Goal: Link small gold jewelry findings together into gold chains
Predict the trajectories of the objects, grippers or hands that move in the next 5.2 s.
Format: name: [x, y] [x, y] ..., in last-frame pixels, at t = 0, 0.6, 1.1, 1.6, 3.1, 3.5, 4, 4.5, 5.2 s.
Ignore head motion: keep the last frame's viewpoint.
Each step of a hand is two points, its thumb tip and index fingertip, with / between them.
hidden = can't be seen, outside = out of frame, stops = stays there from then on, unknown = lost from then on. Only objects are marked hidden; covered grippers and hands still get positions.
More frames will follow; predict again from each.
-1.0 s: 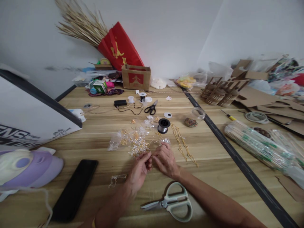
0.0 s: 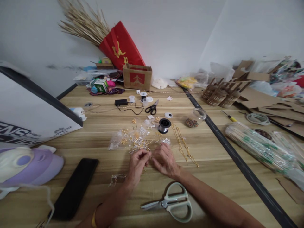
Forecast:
thin beaded jewelry strand: [151, 155] [151, 155] [151, 154] [154, 149] [157, 153] [156, 158] [154, 159] [157, 155] [157, 154]
left hand: [152, 153]/[151, 158] [151, 154]/[152, 158] [151, 154]/[151, 157] [149, 152]/[148, 156] [152, 173]/[148, 176] [155, 210]/[150, 209] [151, 171]/[151, 171] [153, 167]/[155, 165] [153, 167]/[158, 158]
right hand: [154, 158]/[152, 156] [153, 158]/[152, 156] [153, 158]/[152, 156] [174, 142]/[166, 143] [169, 149]/[169, 150] [166, 150]/[166, 151] [165, 151]/[164, 154] [167, 143]/[165, 144] [173, 145]/[168, 145]

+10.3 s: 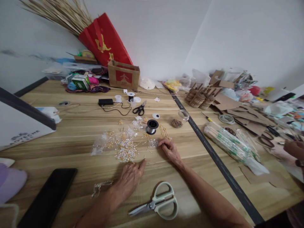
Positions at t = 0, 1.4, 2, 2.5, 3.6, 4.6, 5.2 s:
thin beaded jewelry strand: [144, 156] [145, 157] [146, 157] [141, 156] [133, 154] [133, 159] [134, 156]
left hand: [135, 172]/[145, 161] [135, 172]/[145, 161] [143, 164]/[146, 165] [139, 158]/[140, 158] [129, 156]/[132, 156] [131, 159]/[135, 159] [132, 158]/[135, 157]
right hand: [163, 145]/[159, 147] [163, 146]/[159, 147] [163, 144]/[160, 145] [150, 155]/[146, 156] [141, 158]/[141, 160] [139, 169]/[136, 171] [138, 158]/[137, 158]

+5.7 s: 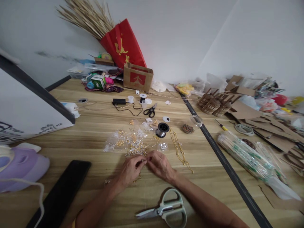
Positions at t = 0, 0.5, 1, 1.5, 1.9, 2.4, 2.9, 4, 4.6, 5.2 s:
thin beaded jewelry strand: [146, 160] [144, 159] [146, 159] [146, 160] [145, 160] [146, 155] [150, 149] [145, 159] [157, 152] [156, 151]
left hand: [145, 161]/[147, 162] [142, 161]/[145, 164] [146, 161]/[146, 161] [145, 161]/[146, 164] [145, 160]/[147, 162] [141, 157]/[144, 160] [135, 153]/[137, 155] [148, 157]/[146, 162] [136, 150]/[137, 150] [133, 149]/[135, 149]
right hand: [148, 161]/[146, 161] [150, 160]/[146, 162] [149, 161]/[143, 162] [148, 162]/[145, 162] [149, 161]/[146, 163] [154, 154]/[153, 157] [171, 138]/[171, 140] [149, 167]/[145, 166] unknown

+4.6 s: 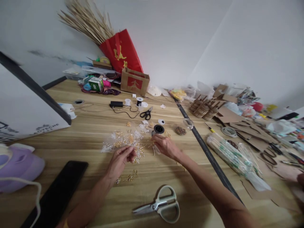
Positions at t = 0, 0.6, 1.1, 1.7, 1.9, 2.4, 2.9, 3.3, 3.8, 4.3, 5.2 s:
thin beaded jewelry strand: [154, 150] [153, 151] [151, 149] [156, 145] [159, 147] [141, 161] [136, 165] [138, 168] [143, 168] [141, 165] [141, 168]
left hand: [135, 148]/[136, 149] [132, 148]/[133, 148] [132, 146]/[133, 146] [158, 143]/[157, 146] [161, 145]/[160, 149] [144, 156]/[146, 160] [141, 159]/[141, 162] [142, 163]/[142, 167] [145, 168]/[144, 172] [139, 161]/[141, 162] [133, 155]/[135, 154]

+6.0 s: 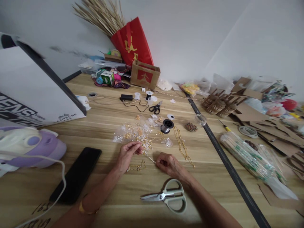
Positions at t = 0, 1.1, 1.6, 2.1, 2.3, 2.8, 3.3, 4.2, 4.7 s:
thin beaded jewelry strand: [151, 160] [152, 162] [151, 160] [151, 161] [152, 162] [152, 162] [145, 155] [146, 153] [147, 153]
left hand: [141, 145]/[141, 144] [140, 143]/[140, 144] [139, 144]/[139, 142] [145, 150]/[145, 151] [146, 154]/[148, 155] [145, 155]/[145, 156] [146, 152]/[146, 153] stops
right hand: [158, 164]/[158, 167] [160, 165]/[160, 168] [160, 165]/[160, 168] [160, 162]/[159, 166] [161, 164]/[160, 167] [166, 170]/[165, 157] [145, 157]/[145, 150] [147, 152]/[148, 152] [148, 152]/[149, 153]

